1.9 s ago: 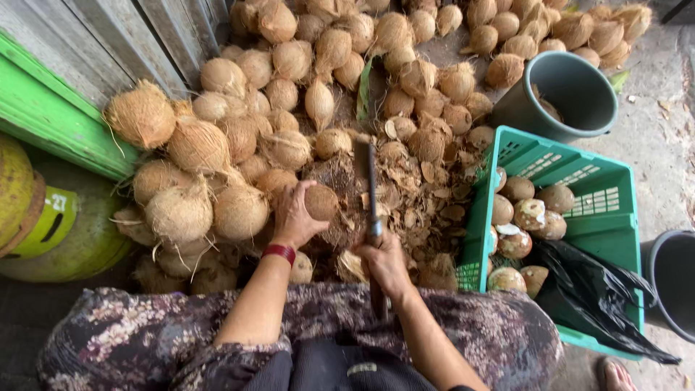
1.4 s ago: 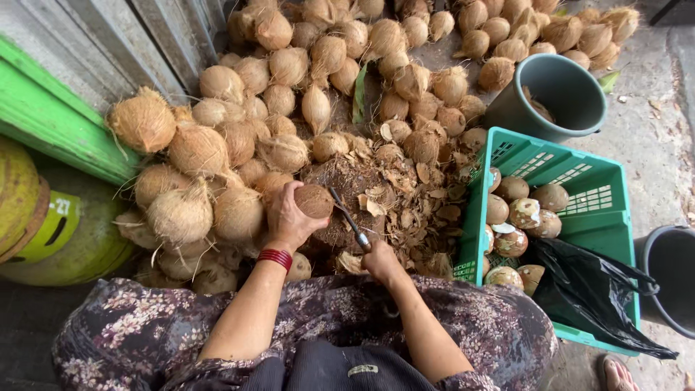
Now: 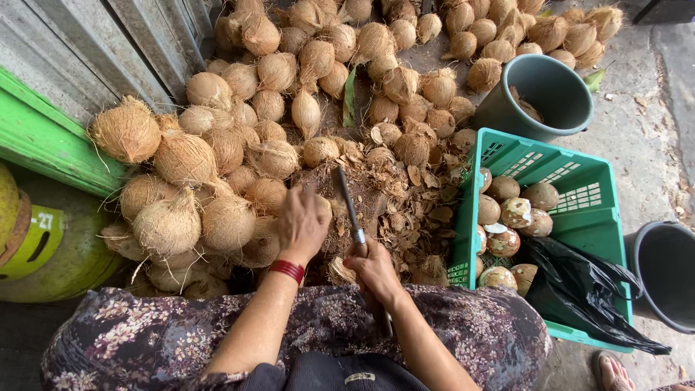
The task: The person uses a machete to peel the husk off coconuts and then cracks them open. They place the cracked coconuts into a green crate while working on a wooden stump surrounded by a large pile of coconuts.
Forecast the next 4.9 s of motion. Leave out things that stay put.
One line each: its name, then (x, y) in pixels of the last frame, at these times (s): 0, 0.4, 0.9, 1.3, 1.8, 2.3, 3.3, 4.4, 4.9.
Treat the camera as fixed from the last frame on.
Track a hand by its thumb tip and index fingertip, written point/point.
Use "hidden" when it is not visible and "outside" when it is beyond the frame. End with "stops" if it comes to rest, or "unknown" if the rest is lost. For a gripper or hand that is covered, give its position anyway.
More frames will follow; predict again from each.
machete with wooden handle: (358, 235) (348, 241) (348, 243) (343, 245) (376, 231) (343, 250) (354, 229) (340, 231) (339, 250)
small round brown coconut: (313, 213) (304, 208) (309, 207) (306, 217) (290, 207) (271, 194) (325, 220) (315, 221) (297, 205)
left hand: (323, 210)/(309, 182) (322, 227)/(302, 189) (322, 229)/(302, 189) (330, 236)/(304, 198) (316, 223)/(273, 185) (288, 196)/(253, 174) (329, 243)/(320, 202) (320, 247)/(307, 195) (300, 231)/(283, 177)
right hand: (349, 264)/(354, 259) (344, 268)/(346, 266) (343, 270)/(346, 268) (346, 267)/(344, 271) (374, 256)/(373, 257) (343, 279)/(342, 276) (341, 239)/(347, 229) (326, 239)/(332, 236) (337, 279)/(332, 274)

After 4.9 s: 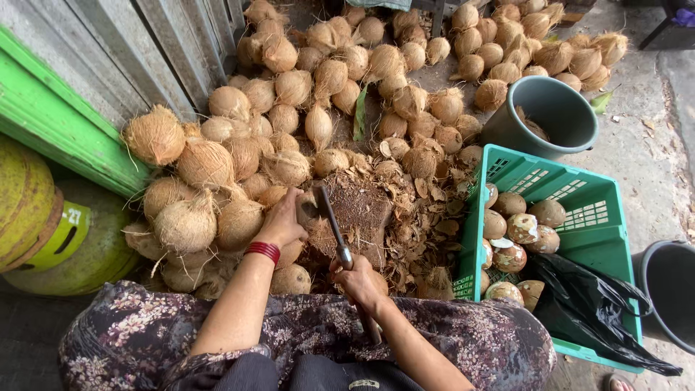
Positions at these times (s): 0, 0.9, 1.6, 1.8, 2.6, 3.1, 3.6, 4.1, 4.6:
machete with wooden handle: (344, 253) (352, 251) (343, 254) (354, 253) (358, 241) (354, 247) (365, 249) (343, 253) (349, 260)
left hand: (307, 235)/(292, 183) (326, 236)/(309, 191) (326, 245)/(318, 201) (322, 240)/(313, 195) (318, 243)/(318, 197) (322, 233)/(306, 191) (318, 236)/(308, 193) (324, 235)/(312, 191) (318, 248)/(306, 205)
right hand: (341, 281)/(337, 276) (347, 275)/(342, 270) (344, 277)/(342, 273) (349, 275)/(346, 265) (347, 267)/(351, 265) (342, 268)/(344, 266) (346, 265)/(348, 265) (341, 273)/(338, 268) (341, 285)/(341, 276)

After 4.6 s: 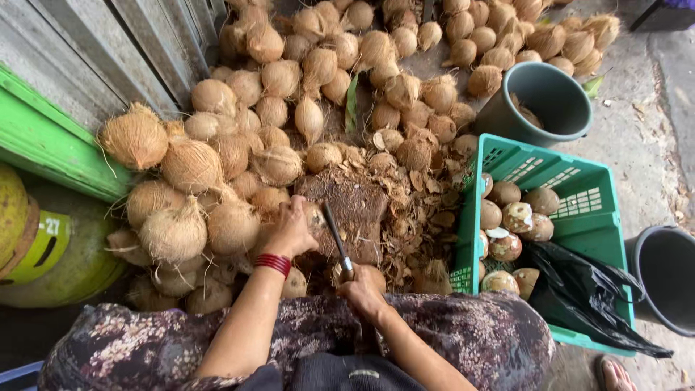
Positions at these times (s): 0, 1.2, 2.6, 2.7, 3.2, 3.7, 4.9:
machete with wooden handle: (345, 263) (358, 257) (348, 265) (348, 258) (352, 254) (347, 259) (357, 240)
left hand: (313, 251)/(298, 207) (327, 248)/(311, 203) (326, 242)/(312, 200) (324, 243)/(313, 201) (323, 240)/(305, 200) (327, 239)/(299, 195) (322, 250)/(313, 201)
right hand: (338, 288)/(337, 279) (348, 282)/(356, 278) (338, 279)/(341, 273) (344, 285)/(345, 284) (350, 281)/(349, 278) (341, 288)/(344, 285) (358, 265)/(361, 252)

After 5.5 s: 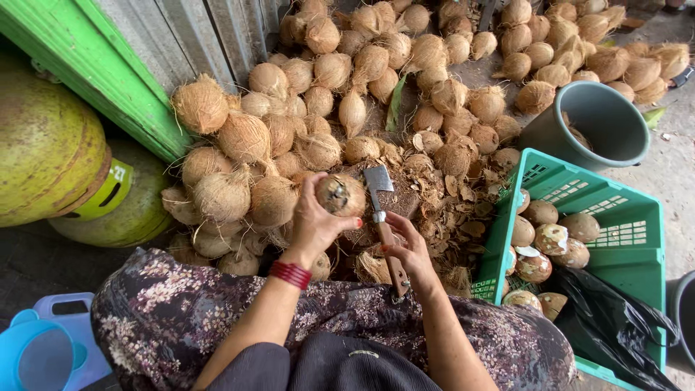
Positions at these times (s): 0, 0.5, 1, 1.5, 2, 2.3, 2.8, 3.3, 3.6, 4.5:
machete with wooden handle: (379, 216) (373, 219) (373, 219) (373, 219) (373, 219) (373, 219) (373, 219) (379, 218) (379, 226) (439, 234)
small round brown coconut: (340, 197) (3, 313) (119, 331) (156, 259) stops
hairy coconut with pointed tuft: (201, 106) (201, 106) (201, 106) (201, 106) (201, 106) (201, 106) (201, 106) (208, 108) (198, 118) (330, 212)
left hand: (364, 221)/(328, 177) (87, 309)/outside (144, 286)/(87, 305) (144, 227)/(94, 223) (309, 211)/(313, 181) (320, 207)/(326, 183) (318, 199)/(320, 179) (247, 124)/(218, 81) (237, 137)/(212, 96) (349, 233)/(330, 192)
right hand: (384, 251)/(387, 212) (383, 250)/(384, 222) (383, 254)/(375, 236) (443, 223)/(440, 206) (430, 257)/(426, 248) (422, 262)/(418, 255) (393, 274)/(392, 275) (384, 253)/(400, 212) (386, 256)/(397, 232) (399, 243)/(412, 262)

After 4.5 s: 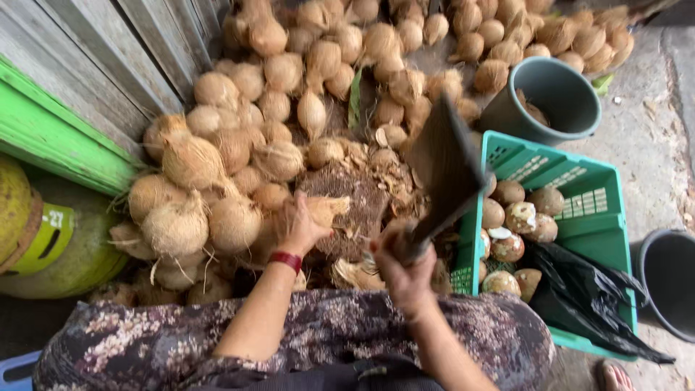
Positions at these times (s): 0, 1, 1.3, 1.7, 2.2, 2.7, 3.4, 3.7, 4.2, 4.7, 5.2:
machete with wooden handle: (418, 230) (373, 242) (350, 252) (387, 239) (373, 233) (384, 242) (367, 257) (365, 255) (372, 250) stops
hairy coconut with pointed tuft: (307, 217) (297, 199) (291, 212) (309, 211) (313, 207) (314, 220) (314, 215) stops
left hand: (330, 236)/(304, 197) (315, 194)/(282, 174) (312, 205)/(309, 176) (324, 231)/(293, 193) (324, 229)/(294, 192) (325, 243)/(318, 188) (329, 230)/(306, 188) (319, 238)/(310, 193) (319, 235)/(310, 194) (321, 234)/(315, 192) (327, 236)/(317, 192)
right hand: (379, 245)/(393, 263) (370, 264)/(367, 257) (344, 283)/(346, 277) (359, 263)/(365, 264) (353, 258)/(356, 258) (373, 267)/(375, 262) (344, 268)/(347, 267) (349, 278)/(358, 276) (354, 273)/(361, 278) (351, 271)/(356, 268) (348, 272)/(352, 266)

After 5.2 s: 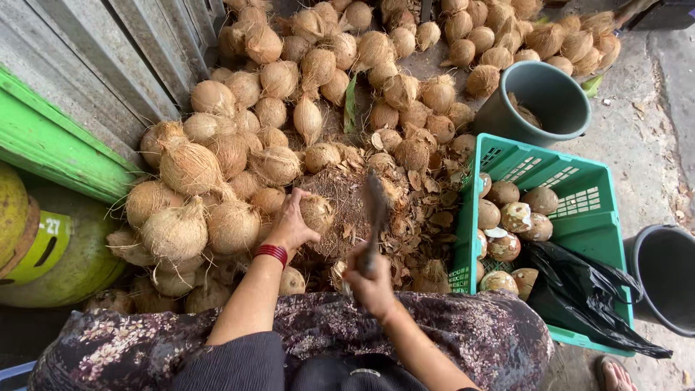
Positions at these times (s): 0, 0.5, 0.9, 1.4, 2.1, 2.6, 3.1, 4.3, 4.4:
machete with wooden handle: (368, 252) (353, 239) (339, 251) (340, 250) (364, 259) (360, 238) (342, 249) (340, 257) (346, 260)
right hand: (345, 272)/(349, 265) (344, 268)/(344, 263) (331, 278)/(335, 273) (339, 279)/(339, 269) (344, 274)/(346, 272) (351, 263)/(351, 258) (337, 268)/(339, 260) stops

